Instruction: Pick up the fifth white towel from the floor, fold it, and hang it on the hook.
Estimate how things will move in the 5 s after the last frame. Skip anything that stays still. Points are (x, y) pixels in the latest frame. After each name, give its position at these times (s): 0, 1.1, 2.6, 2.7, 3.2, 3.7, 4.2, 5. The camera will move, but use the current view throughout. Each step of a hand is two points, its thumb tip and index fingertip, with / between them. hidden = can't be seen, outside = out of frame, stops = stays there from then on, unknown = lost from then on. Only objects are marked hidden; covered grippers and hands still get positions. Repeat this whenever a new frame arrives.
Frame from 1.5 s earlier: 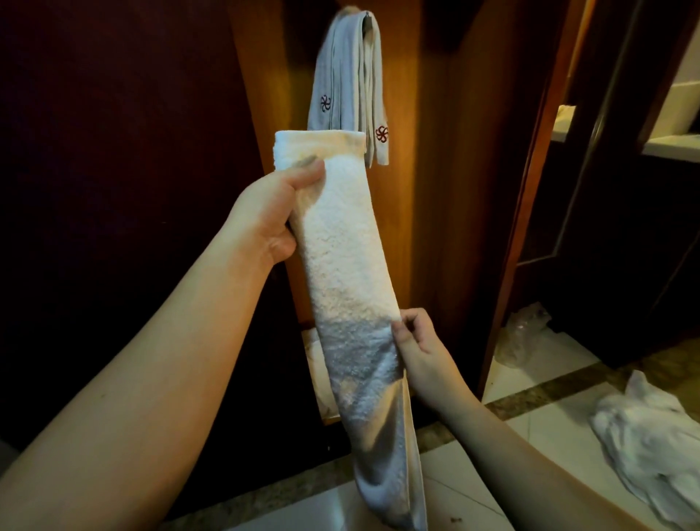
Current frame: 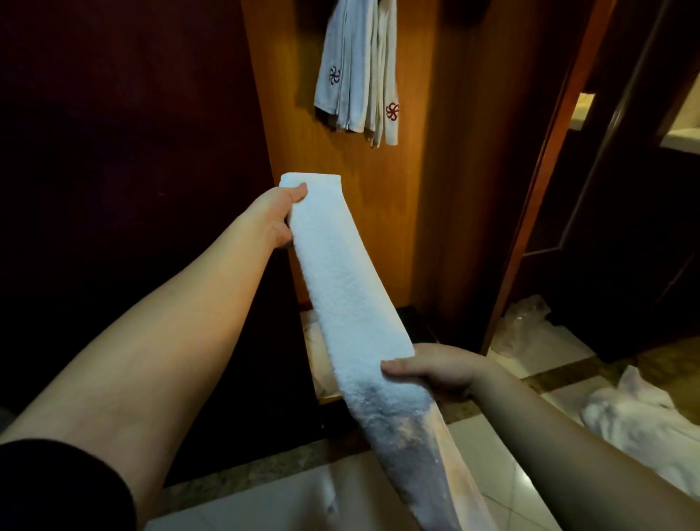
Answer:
white towel with red flower emblem: (374, 361) (412, 212) (451, 182) (464, 177) (509, 187) (490, 195) (494, 196) (492, 185)
left hand: (317, 195)/(312, 204) (403, 297)/(386, 278) (368, 303)/(370, 295) (352, 309)/(351, 307) (290, 294)/(287, 290) (247, 260)/(243, 248) (261, 281)/(275, 269) (299, 330)/(315, 319)
right hand: (379, 376)/(367, 375) (412, 226)/(402, 213) (439, 188)/(435, 197) (454, 191)/(452, 187) (518, 182)/(533, 183) (528, 193)/(528, 183) (531, 194)/(527, 189) (516, 179)/(513, 177)

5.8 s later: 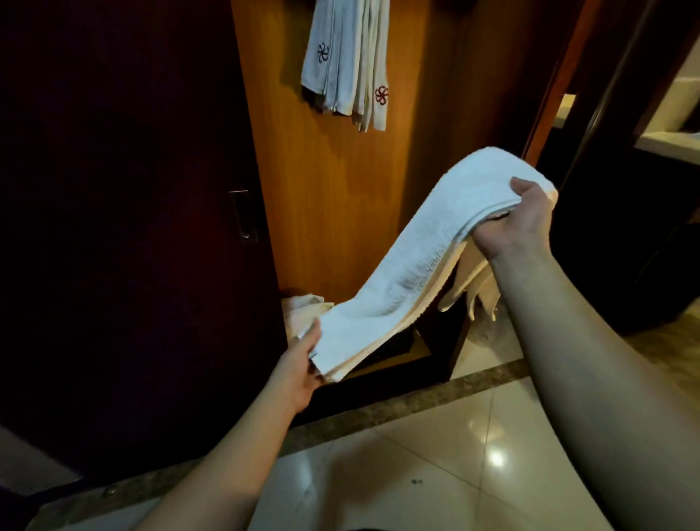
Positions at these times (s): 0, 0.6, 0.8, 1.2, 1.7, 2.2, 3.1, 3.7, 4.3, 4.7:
white towel with red flower emblem: (476, 186) (489, 184) (470, 163) (424, 124) (416, 57) (440, 69) outside outside outside outside
left hand: (316, 319)/(326, 326) (324, 330)/(335, 337) (339, 340)/(345, 344) (334, 243)/(355, 256) (410, 146)/(411, 176) (370, 87)/(386, 87) outside outside outside (322, 1)/(338, 22)
right hand: (494, 180)/(483, 180) (503, 177)/(496, 182) (480, 160)/(472, 164) (415, 124)/(413, 130) (420, 45)/(415, 49) (469, 49)/(461, 66) outside outside outside (407, 17)/(390, 38)

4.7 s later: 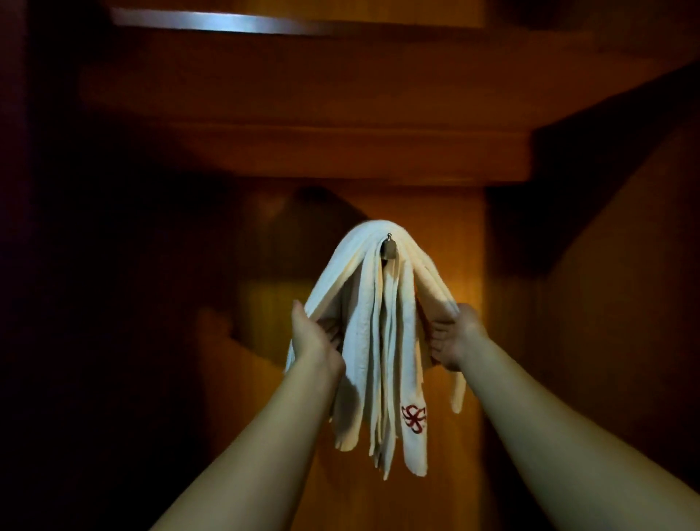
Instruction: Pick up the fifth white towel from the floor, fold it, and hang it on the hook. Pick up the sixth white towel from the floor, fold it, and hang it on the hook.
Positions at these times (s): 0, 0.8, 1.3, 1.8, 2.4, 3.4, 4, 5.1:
white towel with red flower emblem: (372, 233) (352, 271) (345, 298) stops
left hand: (306, 296)/(337, 312) (360, 402)/(382, 404) (354, 434)/(359, 463) outside unknown
right hand: (449, 300)/(425, 322) (416, 358)/(396, 376) (417, 435)/(430, 453) outside unknown

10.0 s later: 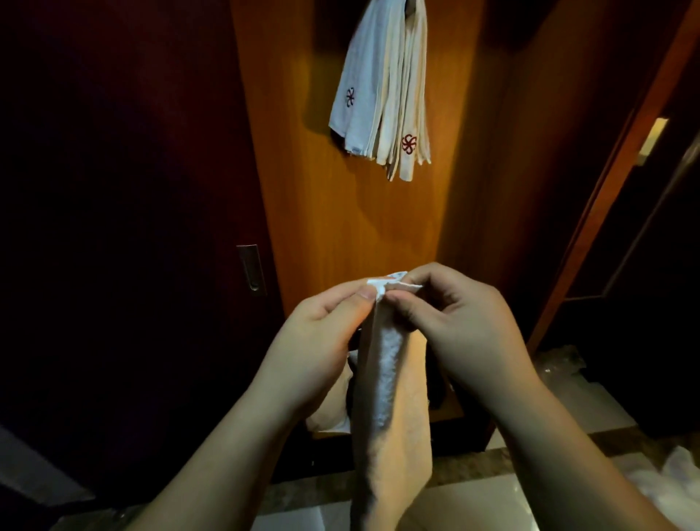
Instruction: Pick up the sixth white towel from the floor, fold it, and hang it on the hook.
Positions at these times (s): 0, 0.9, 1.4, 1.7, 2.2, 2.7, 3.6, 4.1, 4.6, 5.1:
white towel with red flower emblem: (392, 416) (354, 408) (377, 387) (405, 383) (410, 428) (378, 413) (393, 431) (394, 426) (396, 420) (434, 413)
left hand: (368, 289)/(401, 282) (293, 295)/(315, 300) (297, 291)/(322, 298) (307, 279)/(333, 285) (328, 289)/(353, 298) (294, 296)/(322, 300) (359, 337)/(386, 331) unknown
right hand: (386, 290)/(384, 293) (438, 335)/(450, 342) (482, 294)/(479, 285) (515, 268)/(515, 261) (500, 361)/(453, 330) (461, 326)/(436, 323) (427, 345)/(401, 332) unknown

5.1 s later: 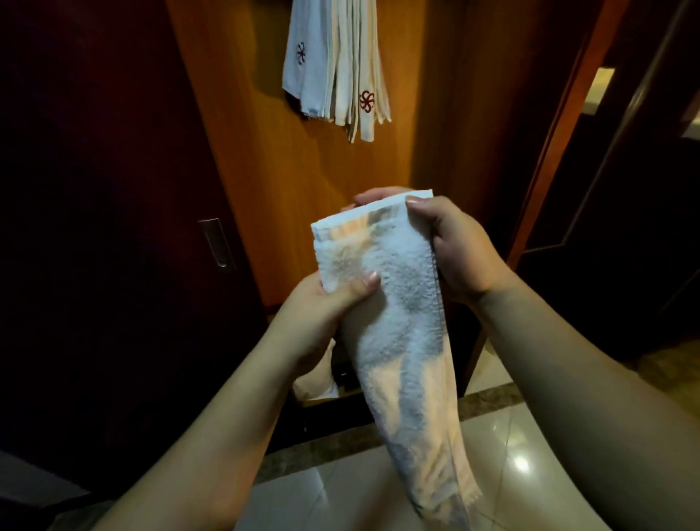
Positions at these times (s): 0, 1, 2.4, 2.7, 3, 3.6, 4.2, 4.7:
white towel with red flower emblem: (399, 350) (338, 283) (340, 285) (342, 282) (336, 263) (324, 272) (329, 274) (345, 282)
left hand: (381, 284)/(380, 264) (314, 151)/(329, 148) (308, 135)/(320, 141) (314, 136)/(322, 138) (315, 126)/(322, 128) (325, 104)/(338, 104) (284, 97)/(298, 101) (297, 111)/(311, 121)
right hand: (405, 203)/(361, 204) (380, 292)/(370, 298) (384, 293)/(383, 300) (373, 301)/(385, 286) (367, 297)/(370, 296) (356, 310)/(353, 321) (376, 284)/(365, 296) (380, 284)/(362, 277)

